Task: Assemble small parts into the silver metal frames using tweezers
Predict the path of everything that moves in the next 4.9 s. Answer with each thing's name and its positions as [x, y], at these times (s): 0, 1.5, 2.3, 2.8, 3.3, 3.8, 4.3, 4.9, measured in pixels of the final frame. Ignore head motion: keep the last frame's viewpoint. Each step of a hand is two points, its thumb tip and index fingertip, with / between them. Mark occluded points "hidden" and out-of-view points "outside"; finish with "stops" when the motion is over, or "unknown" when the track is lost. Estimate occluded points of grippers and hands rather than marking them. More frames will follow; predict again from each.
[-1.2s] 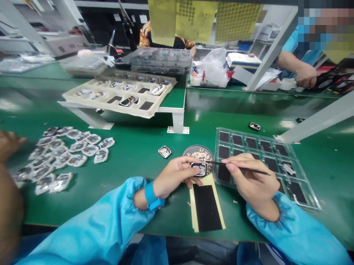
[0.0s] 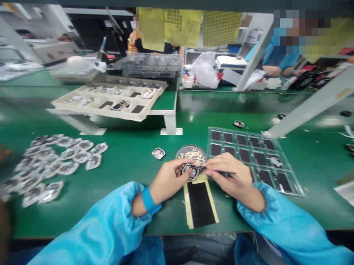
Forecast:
black tweezers: [217, 171] [219, 146] [206, 157] [211, 157] [207, 158] [204, 159] [210, 158] [200, 164]
silver metal frame: [190, 172] [184, 166] [188, 160] [189, 162] stops
small circuit board: [275, 160] [202, 152] [191, 159] [190, 162] stops
left hand: [190, 171]/[193, 163] [184, 157]/[187, 158] [188, 167]/[188, 151] [191, 167]/[191, 153] [194, 167]/[193, 155] [193, 167]/[192, 159] [189, 167]/[193, 160] [188, 166]/[192, 157]
right hand: [205, 172]/[205, 170] [206, 153]/[207, 156] [194, 161]/[194, 166] [192, 164]/[197, 159] [193, 164]/[192, 159] [192, 166]/[193, 165] [198, 162]/[196, 159] [196, 165]/[192, 163]

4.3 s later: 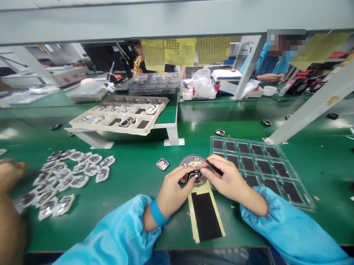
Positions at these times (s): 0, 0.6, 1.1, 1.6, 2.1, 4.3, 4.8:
black tweezers: [214, 168] [204, 174] [212, 164] [219, 164] [227, 162] hidden hidden
silver metal frame: [194, 175] [193, 174] [192, 173] [174, 162] hidden hidden hidden
clear plastic tray with black pads: [256, 168] [256, 168] [256, 168] [256, 168] [256, 168] [245, 172] [342, 178]
left hand: [194, 177]/[198, 170] [193, 176]/[196, 167] [190, 169]/[195, 164] [171, 157]/[173, 154] [150, 137]/[149, 133] unknown
right hand: [202, 172]/[200, 169] [201, 175]/[197, 173] [206, 165]/[202, 164] [211, 163]/[210, 166] [228, 152]/[224, 162] [309, 244]/[299, 231] unknown

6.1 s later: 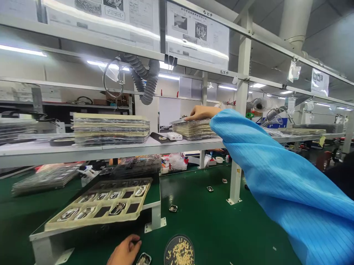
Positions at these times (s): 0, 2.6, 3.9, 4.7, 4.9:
black tweezers: hidden hidden [317, 258] outside outside
stack of beige trays of circuit boards: [111, 120] [119, 114] [211, 239] [255, 254] [250, 252]
left hand: [140, 241]/[139, 242] [86, 101]/[89, 106] unknown
right hand: [185, 121]/[194, 121] [149, 106]/[145, 116] outside/[271, 234] outside outside

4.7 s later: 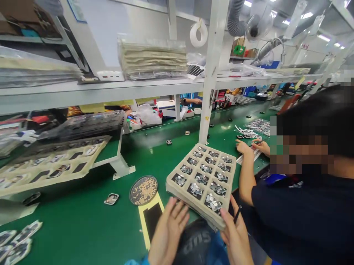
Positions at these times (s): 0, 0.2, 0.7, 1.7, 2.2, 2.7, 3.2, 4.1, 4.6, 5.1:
black tweezers: [237, 215] [221, 223] [222, 186] [183, 172] [182, 170] [180, 170] [174, 161] [149, 174] stops
silver metal frame: [111, 199] [111, 199] [111, 199] [111, 199] [111, 203] [117, 193] [138, 179] [135, 183] [138, 184] [139, 185]
stack of beige trays of circuit boards: [203, 179] [200, 179] [201, 163] [203, 161] stops
small circuit board: hidden hidden [182, 178] [181, 175] [181, 175] [179, 175] [170, 165] [142, 184] stops
left hand: [174, 195]/[179, 190] [188, 193]/[186, 184] [183, 168]/[182, 163] [85, 214]/[88, 210] [111, 208]/[109, 197] [117, 197]/[112, 191] [136, 180]/[139, 174] [133, 188]/[135, 176] [136, 190]/[137, 177] [138, 191]/[137, 178]
right hand: [221, 206]/[230, 195] [207, 216]/[218, 197] [212, 185]/[212, 180] [179, 173]/[181, 174] [179, 175]/[181, 175] [179, 175]/[178, 175] [165, 164]/[168, 163] [138, 182]/[144, 185] stops

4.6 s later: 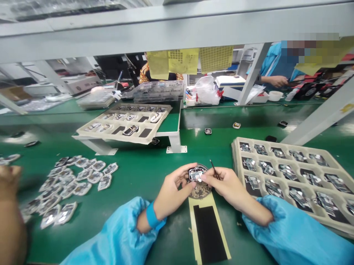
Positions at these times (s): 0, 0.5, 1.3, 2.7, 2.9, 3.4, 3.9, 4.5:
black tweezers: [215, 171] [215, 171] [214, 170] [211, 174] [209, 177] [210, 174] [213, 183] [209, 184]
silver metal frame: [196, 174] [197, 174] [196, 174] [197, 178] [196, 179] [195, 177] [195, 179] [191, 180]
left hand: [197, 184]/[197, 165] [199, 184]/[196, 165] [198, 182]/[195, 164] [199, 181]/[200, 172] [199, 180]/[200, 174] [196, 180]/[198, 173] [193, 181]/[197, 175] [193, 181]/[196, 176]
right hand: [201, 176]/[203, 180] [202, 177]/[205, 182] [202, 175]/[206, 181] [200, 180]/[199, 178] [198, 181]/[200, 180] [199, 178]/[199, 172] [201, 183]/[199, 179] [204, 183]/[197, 180]

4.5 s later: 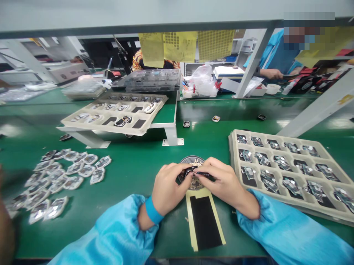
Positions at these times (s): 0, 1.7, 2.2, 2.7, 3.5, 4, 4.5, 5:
black tweezers: [206, 175] [211, 163] [214, 164] [210, 170] [208, 181] [207, 182] [219, 179] [215, 180]
silver metal frame: [186, 124] [186, 124] [186, 124] [186, 144] [186, 178] stops
right hand: [200, 174]/[193, 172] [206, 165]/[212, 176] [208, 167]/[204, 169] [205, 176]/[206, 175] [202, 188]/[199, 187] [202, 188]/[199, 188] [209, 182]/[204, 179] [206, 182]/[200, 179]

